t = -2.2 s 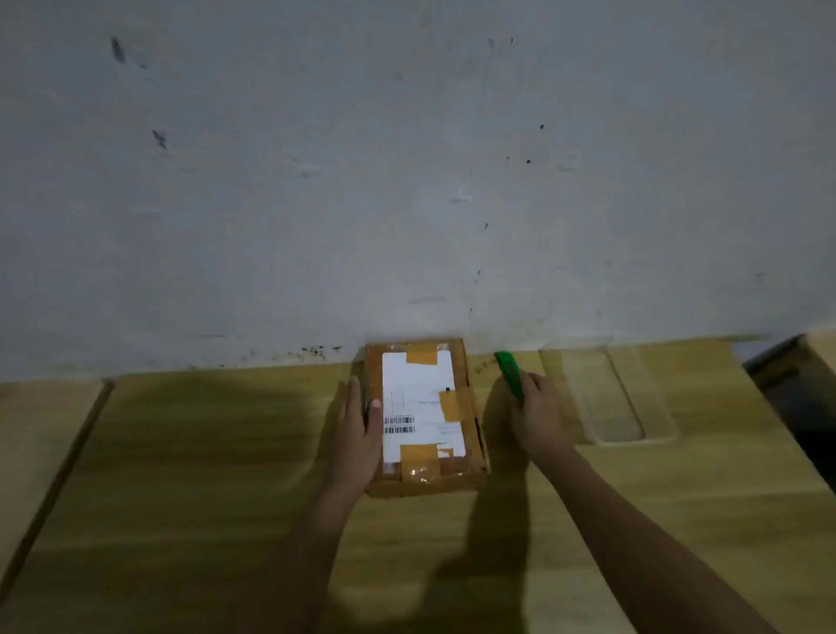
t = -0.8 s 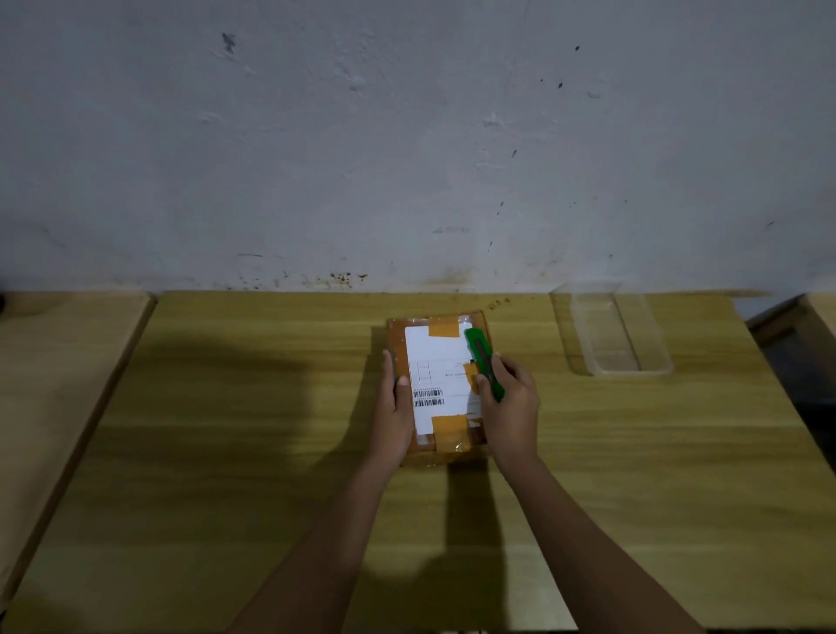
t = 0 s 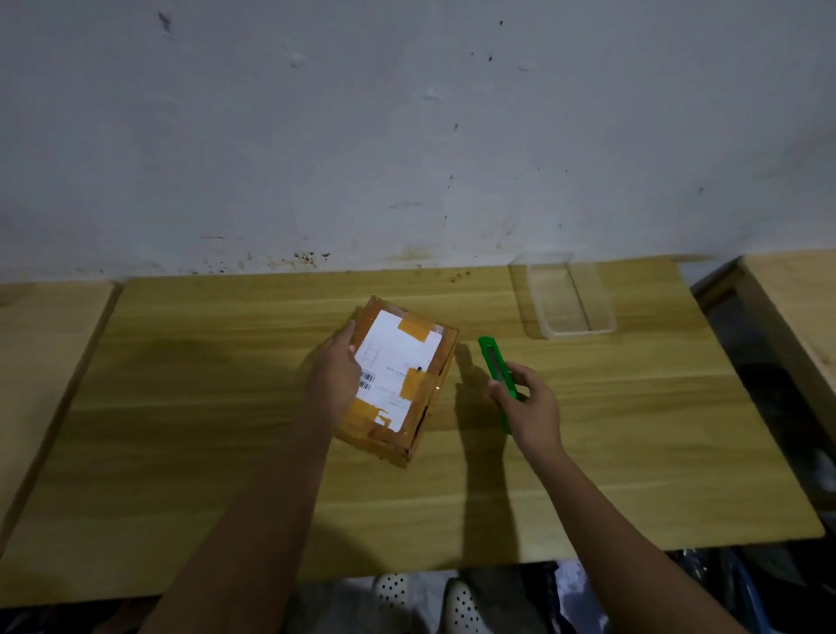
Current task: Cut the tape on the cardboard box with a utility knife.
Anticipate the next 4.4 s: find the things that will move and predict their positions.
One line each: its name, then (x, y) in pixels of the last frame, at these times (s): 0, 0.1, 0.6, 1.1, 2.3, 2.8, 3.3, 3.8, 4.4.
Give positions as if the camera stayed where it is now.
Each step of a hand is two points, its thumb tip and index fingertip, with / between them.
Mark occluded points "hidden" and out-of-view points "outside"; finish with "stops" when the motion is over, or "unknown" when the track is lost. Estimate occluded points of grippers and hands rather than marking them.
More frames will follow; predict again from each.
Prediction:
green utility knife: (499, 378) (498, 372) (493, 354) (496, 353) (486, 368) (484, 376) (491, 410) (516, 390) (494, 382)
left hand: (348, 346)/(347, 320) (353, 347)/(349, 315) (368, 357)/(339, 329) (363, 363)/(326, 333) (356, 368)/(325, 341) (353, 369)/(322, 343) (352, 370)/(322, 345) (359, 401)/(311, 380) (397, 418)/(346, 402)
right hand: (492, 381)/(502, 361) (492, 371)/(501, 349) (491, 363)/(500, 333) (498, 365)/(500, 338) (490, 375)/(487, 342) (486, 382)/(483, 355) (496, 421)/(492, 388) (519, 402)/(523, 372) (500, 393)/(503, 363)

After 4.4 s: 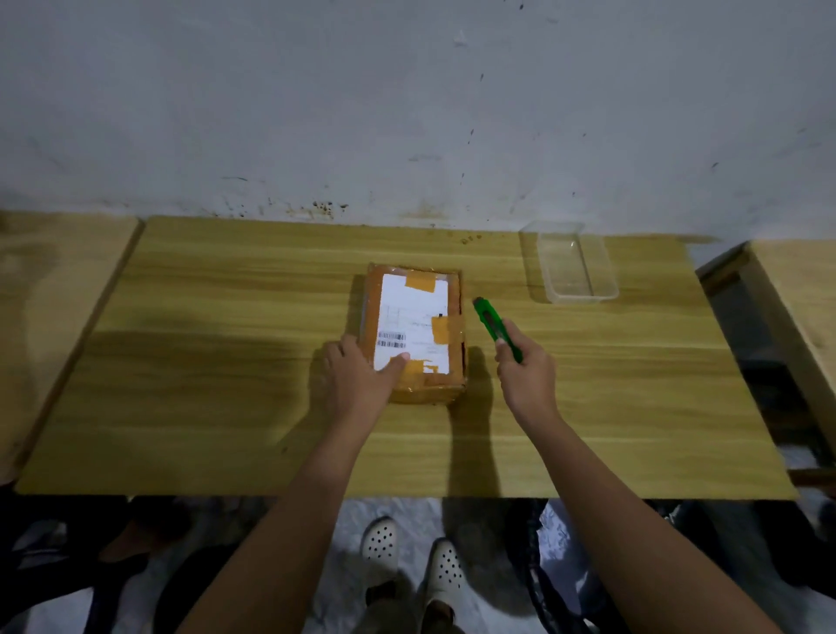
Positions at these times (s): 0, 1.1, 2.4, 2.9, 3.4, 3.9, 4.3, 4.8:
green utility knife: (498, 329) (476, 337) (476, 358) (503, 383) (498, 381) (519, 376) (500, 383) (491, 389)
left hand: (404, 355)/(356, 338) (427, 390)/(361, 321) (428, 390)/(361, 323) (436, 384)/(359, 329) (410, 399)/(414, 335) (437, 394)/(420, 325) (441, 391)/(418, 324) (438, 388)/(417, 324)
right hand: (502, 338)/(508, 313) (479, 350)/(481, 323) (487, 371)/(483, 345) (505, 402)/(511, 369) (501, 392)/(509, 358) (527, 390)/(531, 363) (514, 397)/(517, 369) (507, 400)/(507, 377)

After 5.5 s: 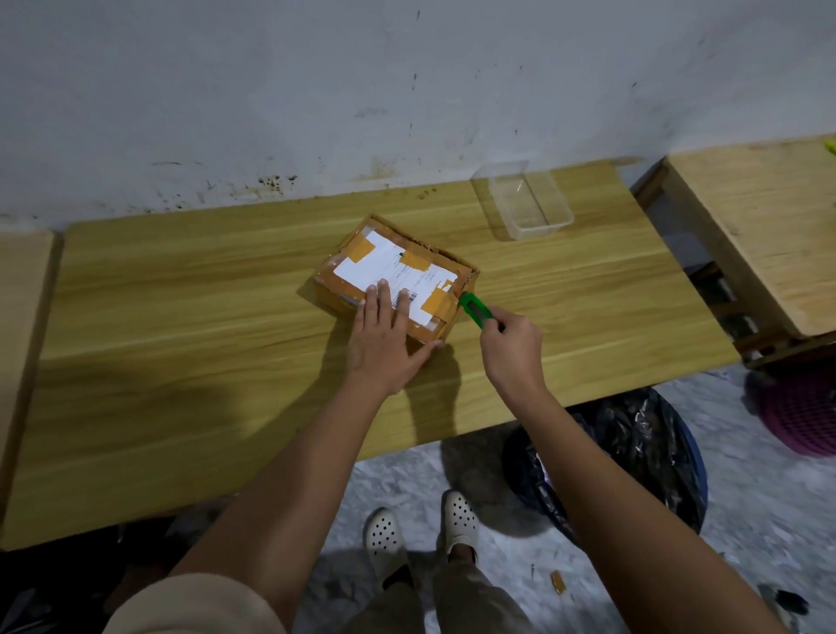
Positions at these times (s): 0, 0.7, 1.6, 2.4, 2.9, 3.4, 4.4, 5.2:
green utility knife: (482, 316) (485, 303) (478, 294) (477, 294) (475, 295) (470, 296) (476, 316) (481, 333)
left hand: (442, 339)/(402, 283) (446, 328)/(417, 280) stops
right hand: (496, 322)/(478, 316) (495, 312)/(483, 290) (479, 308)/(480, 278) (483, 309)/(482, 277) (476, 311)/(478, 278) (464, 317)/(476, 281) (480, 332)/(480, 301) (484, 348)/(483, 314)

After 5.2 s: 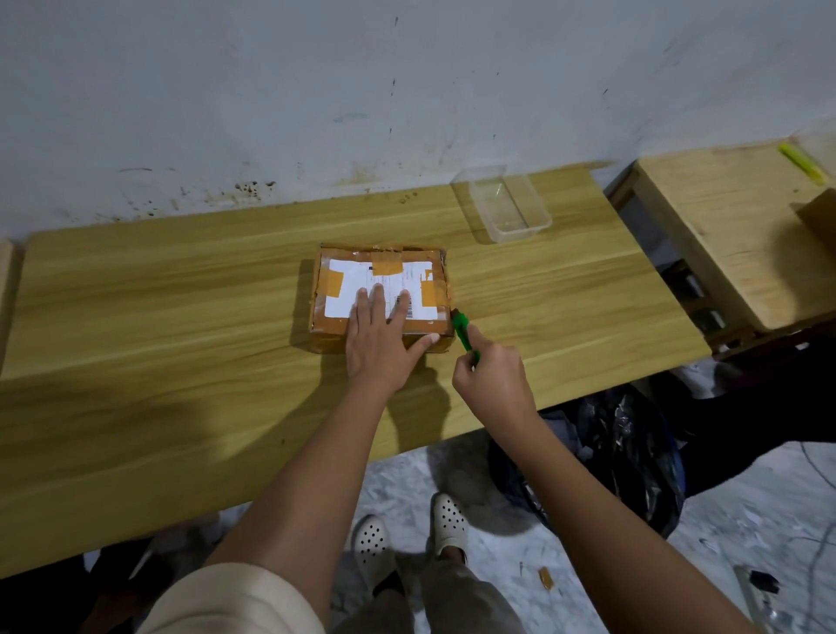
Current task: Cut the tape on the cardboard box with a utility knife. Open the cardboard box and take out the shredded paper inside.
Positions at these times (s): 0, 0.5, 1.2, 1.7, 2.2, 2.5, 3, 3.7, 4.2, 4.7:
brown cardboard box with white label: (380, 295) (369, 303) (363, 290) (357, 273) (351, 270) (353, 268) (357, 262) (365, 284) (370, 299) (373, 303)
green utility knife: (466, 337) (468, 311) (468, 323) (464, 292) (439, 234) (444, 236) (431, 210) stops
left hand: (434, 330)/(402, 286) (373, 319)/(299, 303) (344, 305)/(299, 300) (313, 261)/(294, 244) (305, 259)/(293, 250) (305, 258)/(288, 238) (301, 252)/(311, 257) (302, 279)/(299, 275) (344, 344)/(303, 309) (349, 350)/(306, 299)
right hand: (470, 351)/(468, 317) (466, 315)/(473, 296) (471, 322)/(474, 292) (466, 284)/(469, 259) (438, 229)/(445, 214) (443, 245)/(449, 228) (419, 208)/(422, 196) (428, 265)/(435, 265) (420, 321)/(417, 287) (416, 333)/(404, 312)

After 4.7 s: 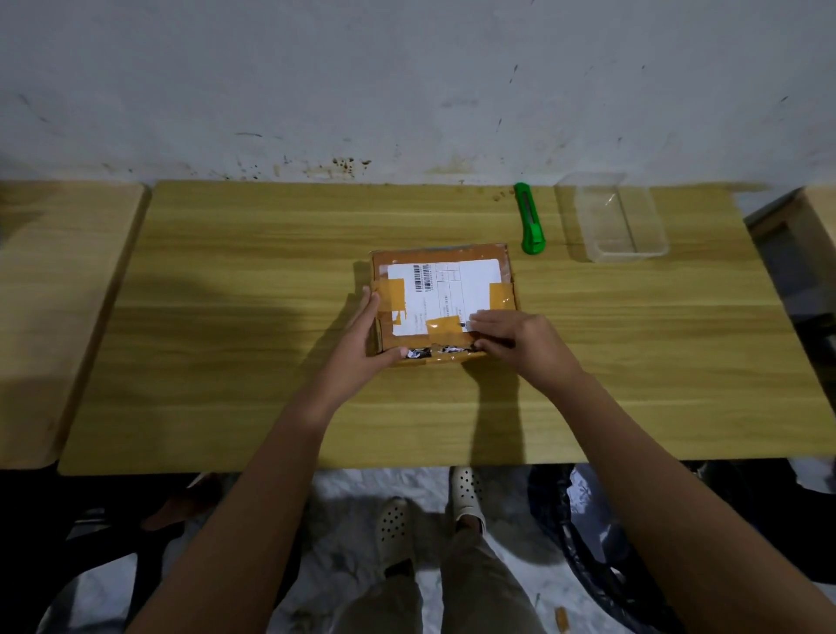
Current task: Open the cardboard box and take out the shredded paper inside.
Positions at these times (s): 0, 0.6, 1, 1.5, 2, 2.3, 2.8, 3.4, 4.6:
brown cardboard box with white label: (441, 305) (441, 306) (447, 282) (444, 276) (441, 266) stops
left hand: (407, 350)/(375, 289) (396, 289)/(399, 269) (382, 177)/(397, 201) (405, 207)/(369, 158) (442, 273)/(420, 222) (446, 320)/(422, 256) (442, 337)/(429, 261) (436, 343)/(431, 264) (442, 325)/(434, 242)
right hand: (480, 347)/(472, 322) (494, 273)/(487, 274) (520, 200)/(521, 171) (495, 180)/(513, 137) (477, 264)/(501, 205) (447, 325)/(467, 258) (445, 338)/(452, 256) (448, 341)/(447, 262) (446, 325)/(444, 252)

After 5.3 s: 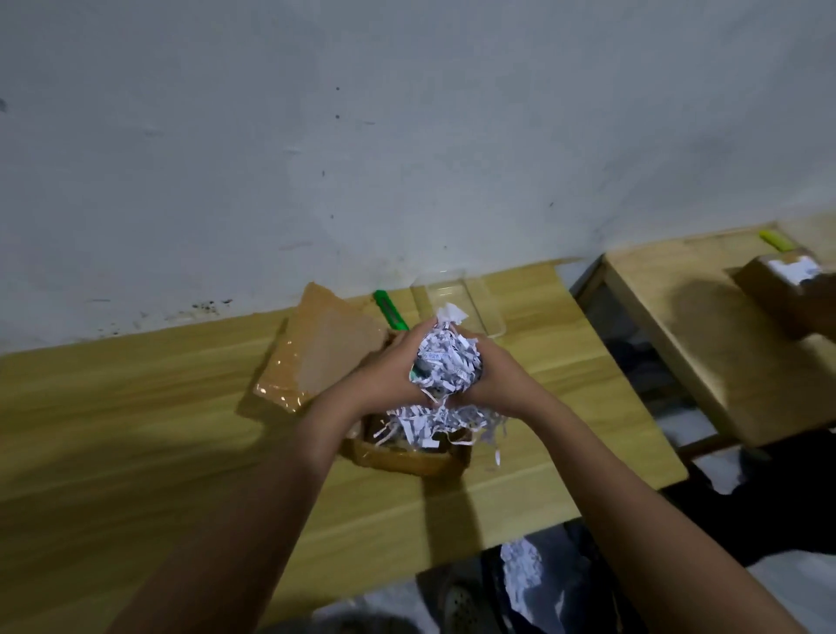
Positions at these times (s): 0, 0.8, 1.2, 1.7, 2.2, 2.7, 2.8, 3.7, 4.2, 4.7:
brown cardboard box with white label: (372, 390) (364, 389) (354, 390) (362, 381) stops
bunch of white shredded paper: (443, 380) (379, 404) (371, 394) (428, 355) (556, 358) (541, 405) (539, 406) (550, 403) (554, 398) (554, 398)
left hand: (443, 407)/(440, 314) (371, 430)/(357, 341) (365, 417)/(350, 320) (431, 372)/(420, 269) (564, 376)/(556, 295) (552, 403)/(542, 349) (548, 399)/(541, 350) (539, 388)/(532, 354) (425, 356)/(412, 337) (305, 402)/(293, 386)
right hand: (443, 407)/(436, 334) (372, 431)/(363, 356) (371, 425)/(357, 355) (441, 381)/(430, 313) (574, 376)/(565, 328) (553, 403)/(544, 360) (553, 403)/(548, 359) (586, 387)/(584, 357) (510, 374)/(501, 355) (348, 446)/(330, 433)

